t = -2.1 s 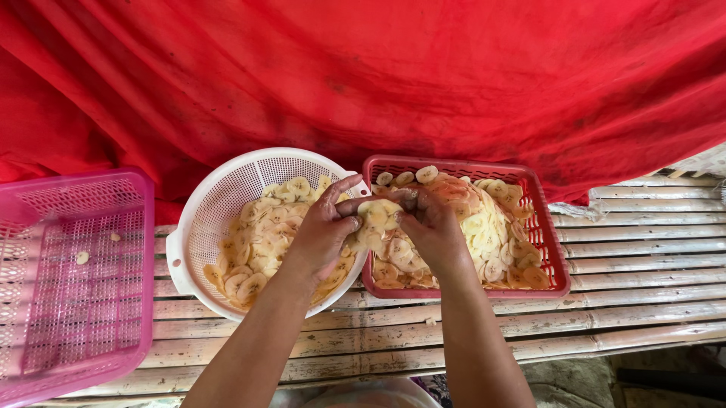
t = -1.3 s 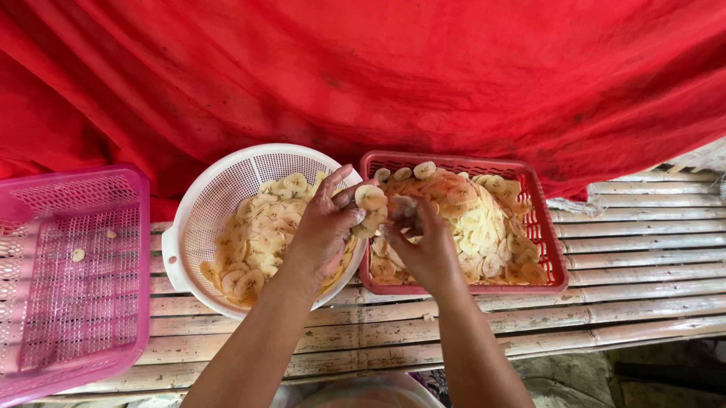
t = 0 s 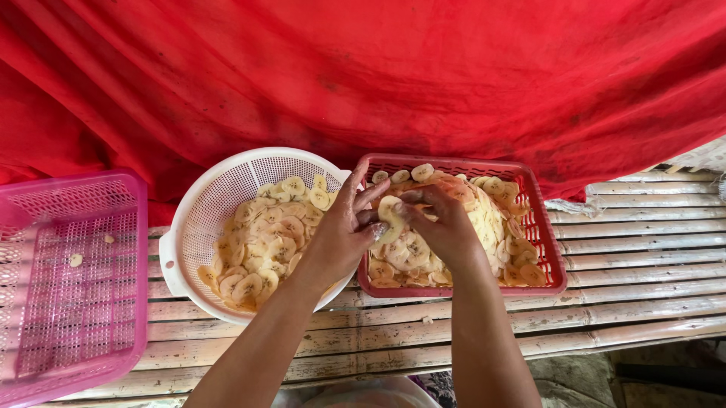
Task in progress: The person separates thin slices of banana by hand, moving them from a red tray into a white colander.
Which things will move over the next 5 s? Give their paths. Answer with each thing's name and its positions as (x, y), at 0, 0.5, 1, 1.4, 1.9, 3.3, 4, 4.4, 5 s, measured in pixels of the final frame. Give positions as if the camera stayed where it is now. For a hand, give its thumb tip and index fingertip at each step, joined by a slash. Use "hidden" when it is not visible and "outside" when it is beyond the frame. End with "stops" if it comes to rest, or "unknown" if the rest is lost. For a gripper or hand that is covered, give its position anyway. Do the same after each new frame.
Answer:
bunch of banana slices: (390, 218) (390, 219) (386, 218) (400, 213) (414, 215) hidden hidden hidden hidden
bunch of banana slices: hidden hidden hidden hidden hidden hidden (293, 204) (350, 206) (400, 230)
left hand: (381, 229)/(360, 160) (385, 209)/(368, 167) (379, 197)/(371, 172) (389, 192)/(378, 170) (406, 218)/(405, 194) (306, 220)/(304, 203) (297, 209)/(301, 202) (341, 201)/(349, 179) (382, 224)/(395, 193)
right hand: (402, 209)/(401, 197) (491, 191)/(501, 169) (477, 199)/(485, 186) (429, 220)/(430, 201) (432, 223)/(430, 205) (472, 213)/(465, 200) (454, 209)/(449, 200) (369, 219)/(372, 195) (409, 231)/(410, 217)

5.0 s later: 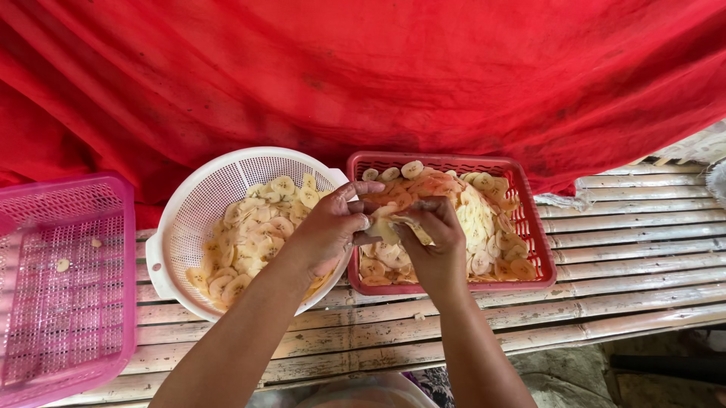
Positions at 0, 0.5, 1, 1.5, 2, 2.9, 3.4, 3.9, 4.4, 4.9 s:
bunch of banana slices: (388, 227) (399, 209) (420, 218) (437, 222) hidden hidden hidden hidden hidden hidden
bunch of banana slices: hidden hidden hidden hidden hidden (283, 182) (389, 193) hidden hidden hidden
left hand: (370, 221)/(383, 190) (384, 209)/(390, 182) (408, 213)/(419, 182) (427, 217)/(440, 185) (421, 228)/(436, 198) (286, 190)/(284, 187) (387, 200)/(393, 192) (428, 244)/(423, 235) (295, 203)/(292, 190) (301, 209)/(293, 185)
right hand: (397, 228)/(398, 214) (459, 198)/(455, 189) (447, 210)/(439, 208) (456, 218)/(452, 210) (509, 202)/(513, 192) (482, 211)/(481, 203) (418, 207)/(414, 193) (459, 201)/(466, 181) (458, 202)/(460, 184) (446, 206)/(445, 191)

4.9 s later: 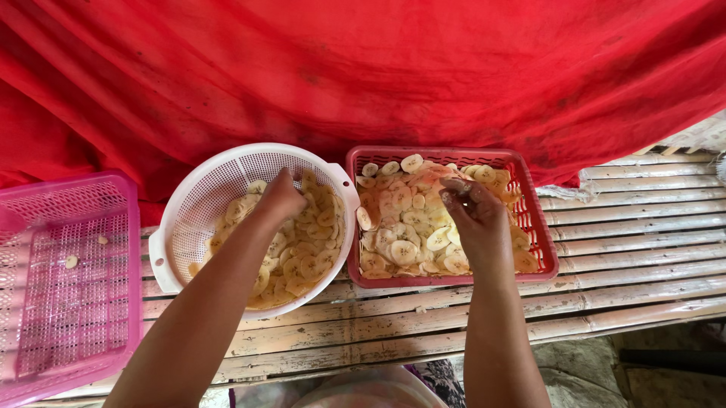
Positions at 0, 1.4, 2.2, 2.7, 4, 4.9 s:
bunch of banana slices: hidden (355, 201) (393, 188) (402, 190) hidden hidden
left hand: (302, 203)/(295, 179) (343, 190)/(348, 164) (380, 187)/(370, 154) (388, 192)/(378, 158) (305, 253)/(323, 227) (317, 234)/(326, 226)
right hand: (446, 197)/(444, 183) (361, 212)/(361, 187) (424, 202)/(429, 184) (410, 218)/(416, 196) (467, 189)/(469, 181) (378, 204)/(374, 199)

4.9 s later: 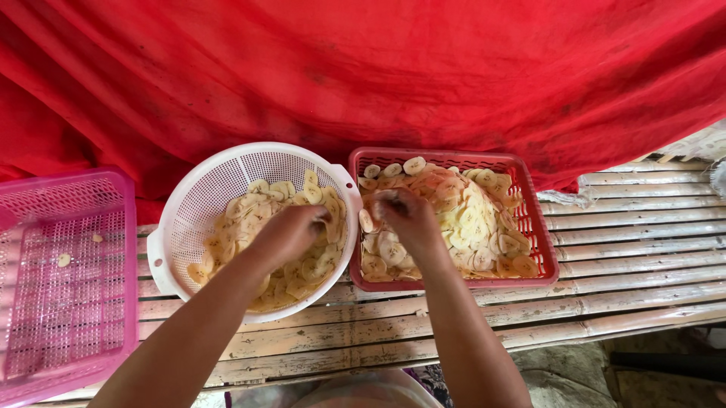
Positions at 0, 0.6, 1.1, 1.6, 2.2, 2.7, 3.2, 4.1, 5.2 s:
bunch of banana slices: (323, 221) (379, 221) (403, 211) (417, 203) (411, 192) (410, 199) stops
left hand: (318, 236)/(327, 228) (373, 222)/(380, 201) (406, 211)/(408, 190) (421, 203)/(425, 201) (400, 196)/(403, 165) (405, 215)/(402, 168) (406, 209)/(401, 163) (410, 207)/(408, 163) (404, 212)/(415, 161)
right hand: (381, 207)/(377, 202) (389, 211)/(384, 188) (457, 185)/(460, 173) (458, 188)/(460, 172) (484, 192)/(482, 179) (424, 217)/(429, 197) (452, 199)/(451, 182) (447, 204)/(451, 190) (435, 218)/(428, 201)

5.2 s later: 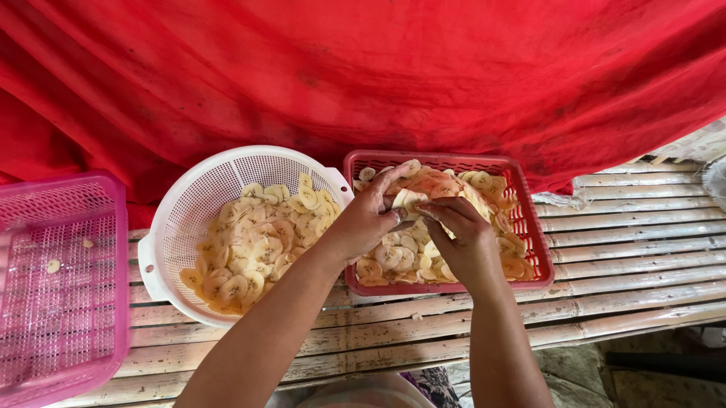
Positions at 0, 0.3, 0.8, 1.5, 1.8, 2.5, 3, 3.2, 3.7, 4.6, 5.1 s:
bunch of banana slices: (408, 204) (404, 203) (412, 222) (400, 190) (403, 191) (415, 197) hidden hidden hidden hidden hidden
bunch of banana slices: hidden hidden hidden hidden hidden hidden hidden hidden (316, 209) (300, 215) (327, 213)
left hand: (399, 217)/(409, 165) (395, 219)/(406, 167) (399, 237)/(421, 172) (395, 192)/(403, 174) (398, 196)/(402, 172) (399, 206)/(396, 174) (347, 189)/(358, 174) (300, 192)/(294, 173) (314, 215)/(311, 192) (300, 207)/(306, 198) (318, 209)/(317, 204)
right hand: (430, 222)/(422, 205) (469, 194)/(468, 185) (444, 199)/(435, 181) (444, 205)/(442, 194) (426, 209)/(421, 200) (471, 204)/(471, 194) (497, 195)/(500, 185) (492, 195)/(493, 186) (478, 198)/(478, 184) (366, 219)/(360, 206) (369, 217)/(359, 207)

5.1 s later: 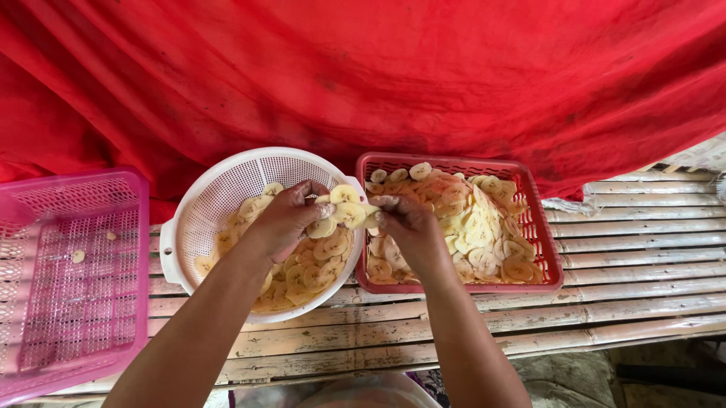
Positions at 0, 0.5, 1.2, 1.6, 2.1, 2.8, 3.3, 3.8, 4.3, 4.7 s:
bunch of banana slices: (340, 211) (379, 199) (405, 214) (401, 217) (404, 203) (412, 203) (417, 215) hidden hidden hidden
bunch of banana slices: hidden hidden hidden hidden hidden hidden hidden hidden (290, 231) (305, 238)
left hand: (332, 207)/(331, 202) (373, 199)/(371, 183) (401, 208)/(406, 202) (388, 201)/(404, 190) (395, 206)/(399, 186) (407, 208)/(407, 185) (424, 224)/(431, 209) (307, 215)/(295, 219) (297, 249)/(284, 218) (303, 246)/(309, 225)
right hand: (382, 216)/(372, 206) (412, 209)/(414, 194) (465, 198)/(466, 185) (480, 196)/(481, 178) (416, 231)/(415, 215) (455, 213)/(454, 197) (444, 225)/(444, 211) (477, 222)/(483, 207) (482, 220)/(484, 206) (468, 225)/(469, 213)

